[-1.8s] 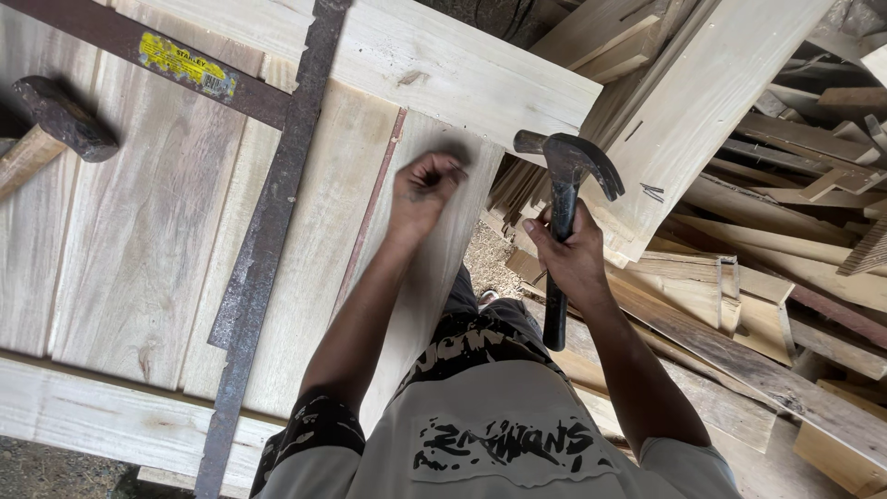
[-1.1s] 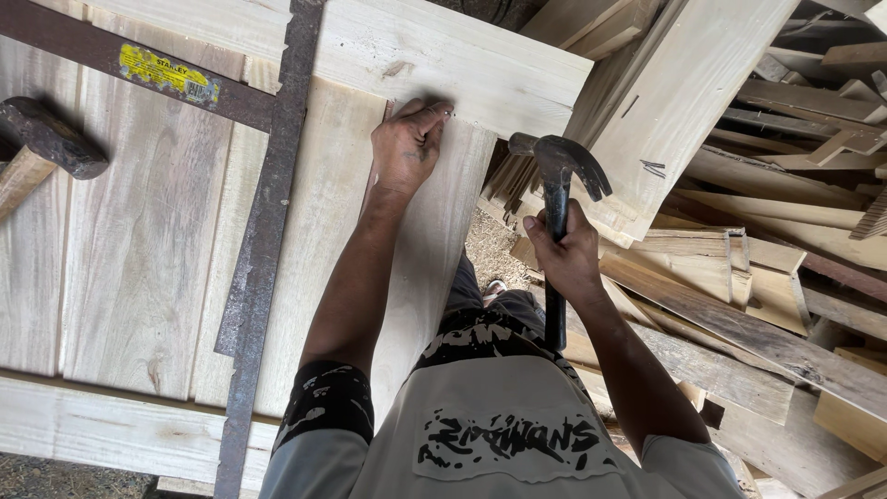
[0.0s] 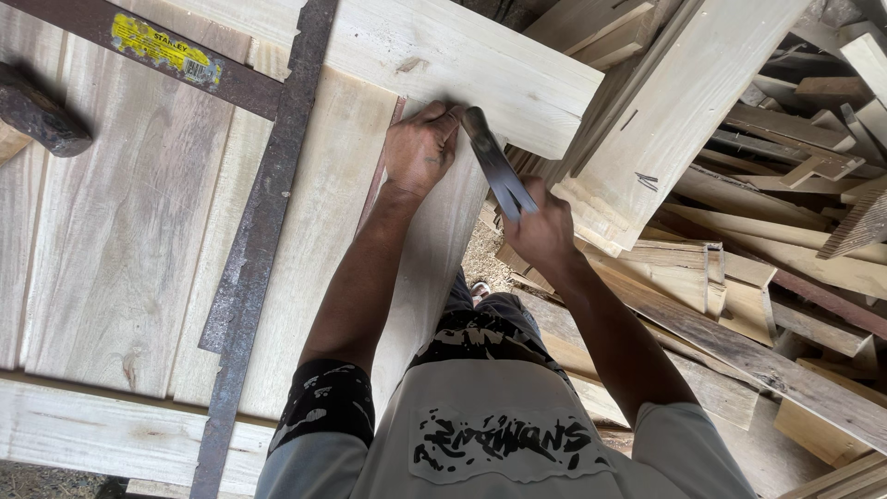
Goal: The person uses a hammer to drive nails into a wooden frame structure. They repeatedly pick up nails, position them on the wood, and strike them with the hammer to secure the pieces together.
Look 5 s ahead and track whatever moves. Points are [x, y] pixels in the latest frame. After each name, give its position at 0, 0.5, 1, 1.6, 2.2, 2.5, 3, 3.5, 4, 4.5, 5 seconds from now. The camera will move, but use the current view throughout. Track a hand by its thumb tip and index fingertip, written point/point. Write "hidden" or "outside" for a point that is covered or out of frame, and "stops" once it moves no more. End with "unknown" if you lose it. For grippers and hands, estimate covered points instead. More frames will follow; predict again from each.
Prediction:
claw hammer with black handle: [510, 187] [560, 194] [546, 205] [510, 137] [539, 194] [521, 176] [519, 152] [536, 176] [518, 190] [518, 189] [549, 185]
small steel nail: hidden hidden hidden hidden hidden hidden hidden hidden [477, 200] [473, 195] [504, 203]
left hand: [451, 121]/[462, 108] [429, 147]/[436, 129] [428, 146]/[432, 130] [431, 156]/[437, 140] [433, 159]/[437, 144] [433, 157]/[439, 141] [432, 151]/[436, 135] [410, 171]/[425, 151] [463, 191]/[466, 157] [446, 183]/[459, 161] [492, 202]/[496, 193]
right hand: [507, 196]/[512, 182] [530, 206]/[537, 191] [521, 199]/[527, 179] [506, 158]/[521, 141] [511, 194]/[516, 183] [510, 186]/[518, 168] [507, 164]/[523, 147] [514, 187]/[523, 172] [482, 208]/[498, 191] [486, 201]/[501, 183] [514, 201]/[527, 191]

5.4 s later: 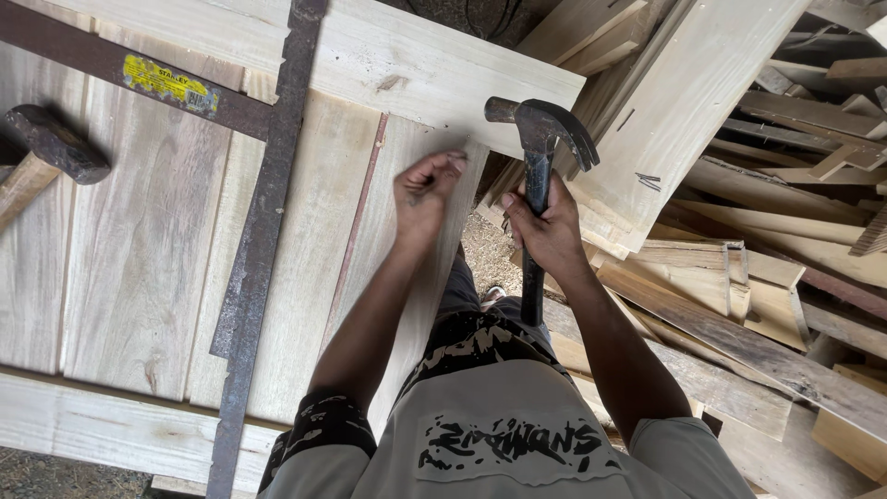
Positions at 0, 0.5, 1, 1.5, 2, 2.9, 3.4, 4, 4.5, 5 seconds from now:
claw hammer with black handle: [538, 183] [542, 215] [533, 206] [524, 203] [527, 195] [519, 158] [525, 179] [523, 194] [495, 139] [517, 153]
small steel nail: [460, 157] [459, 121] [462, 121] [461, 119] [463, 122] [463, 122] [463, 122] [463, 122] hidden hidden
left hand: [456, 163]/[460, 157] [450, 128]/[457, 115] [454, 130]/[461, 117] [453, 129]/[461, 114] [438, 136]/[444, 121] [438, 168]/[443, 152] [439, 171]/[444, 155] [440, 168]/[446, 154] [436, 167]/[441, 152] [427, 171]/[436, 157]
right hand: [506, 197]/[522, 189] [517, 226]/[533, 227] [510, 222]/[517, 211] [507, 215]/[515, 202] [511, 208]/[516, 200] [510, 172]/[524, 159] [510, 195]/[518, 179] [500, 175]/[514, 155] [491, 157]/[512, 143] [500, 171]/[517, 156]

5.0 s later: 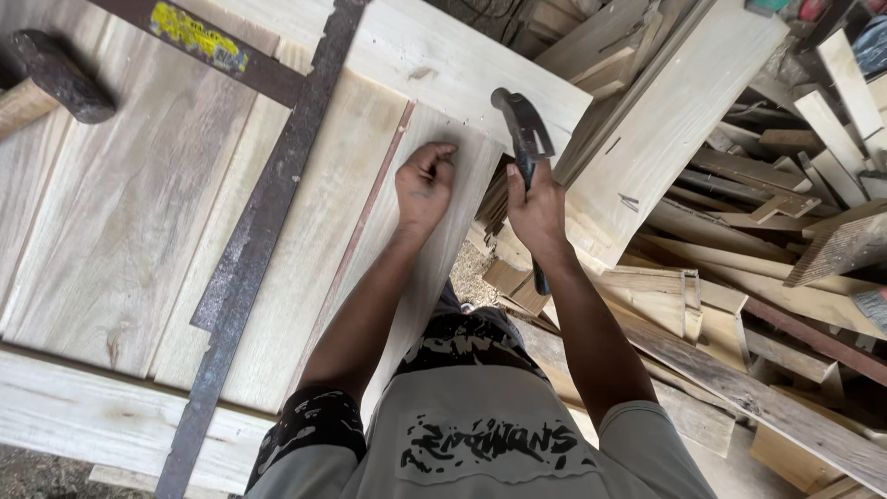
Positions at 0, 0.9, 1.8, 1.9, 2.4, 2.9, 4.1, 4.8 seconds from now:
claw hammer with black handle: [527, 159] [515, 197] [539, 197] [539, 200] [527, 201] [483, 177] [522, 140] [489, 261]
small steel nail: hidden [474, 210] [447, 117] [451, 112] [455, 118] [449, 119] hidden [452, 123]
left hand: [441, 169]/[451, 157] [451, 204]/[457, 186] [442, 122]/[447, 112] [445, 120]/[449, 110] [449, 126]/[454, 114] [447, 128]/[456, 117] [428, 153]/[433, 135] [443, 137]/[449, 116]
right hand: [511, 174]/[526, 162] [481, 218]/[500, 208] [501, 211]/[525, 207] [502, 214]/[525, 209] [496, 213]/[518, 211] [490, 193]/[498, 184] [507, 177]/[516, 164] [488, 268]/[499, 249]

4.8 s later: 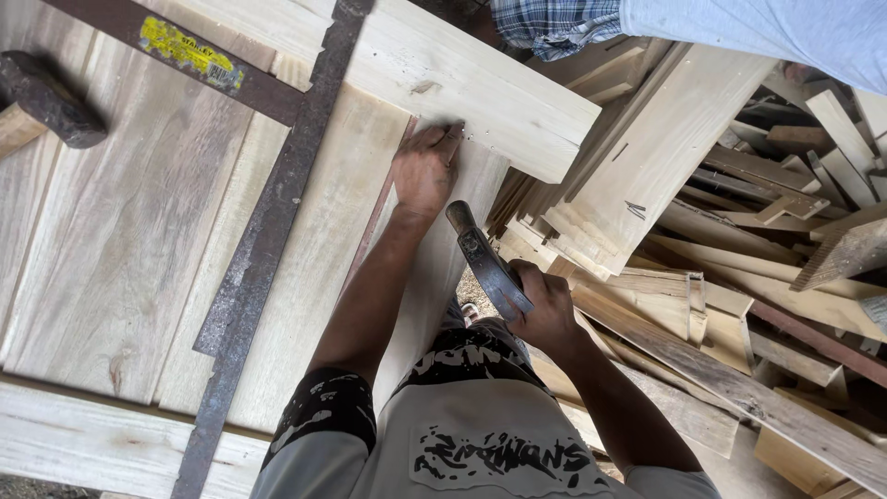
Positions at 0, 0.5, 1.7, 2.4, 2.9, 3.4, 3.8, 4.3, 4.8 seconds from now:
claw hammer with black handle: [499, 277] [526, 203] [525, 215] [525, 166] [525, 187] [505, 151] [506, 132] [536, 149] [554, 147]
left hand: [451, 143]/[459, 121] [449, 151]/[460, 119] [472, 201]/[467, 180] [470, 195]/[466, 175] [471, 198]/[467, 176] [469, 194]/[465, 175] [463, 189]/[462, 169] [318, 201]/[328, 166] outside
right hand: [498, 284]/[509, 265] [511, 224]/[523, 207] [504, 184]/[519, 171] [510, 183]/[518, 171] [503, 195]/[519, 185] [500, 161]/[521, 152] [501, 145]/[516, 129] [523, 164]/[534, 160] [547, 166]/[554, 155]

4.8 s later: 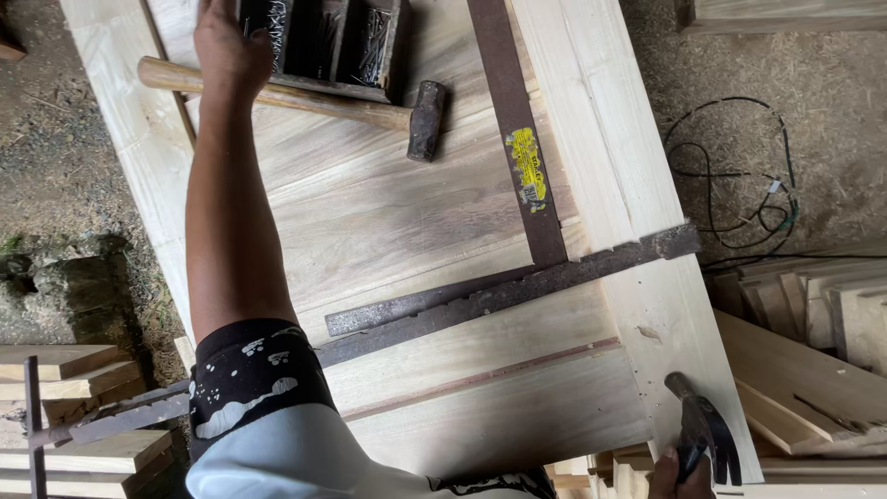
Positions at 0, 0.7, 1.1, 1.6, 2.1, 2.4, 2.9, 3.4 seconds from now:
claw hammer with black handle: [693, 444] outside outside outside outside outside outside outside
left hand: [248, 32]/outside [531, 465]/[546, 484] outside outside outside outside outside outside/[321, 486]
right hand: [673, 451]/[685, 445] outside outside outside outside outside outside outside

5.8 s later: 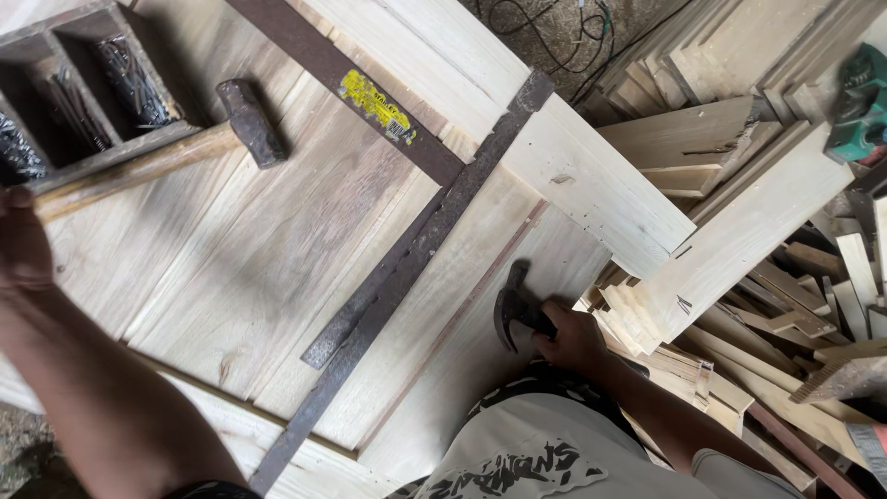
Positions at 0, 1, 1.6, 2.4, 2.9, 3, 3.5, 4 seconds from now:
claw hammer with black handle: [541, 324] [548, 317] [482, 357] [437, 396] [412, 399] [399, 402] [316, 469] [313, 446]
small steel nail: hidden [534, 339] [466, 393] [263, 442] [271, 433] [272, 433] stops
left hand: [16, 160]/outside [534, 343]/[537, 341] [468, 417]/[463, 408] [263, 444]/[259, 445] [271, 435]/[269, 434] [272, 434]/[269, 433] stops
right hand: [537, 333]/[547, 319] [538, 342]/[535, 335] [466, 377]/[467, 370] [430, 415]/[420, 399] [405, 410]/[405, 398] [394, 415]/[394, 403] [318, 489]/[301, 458] [322, 462]/[301, 436]

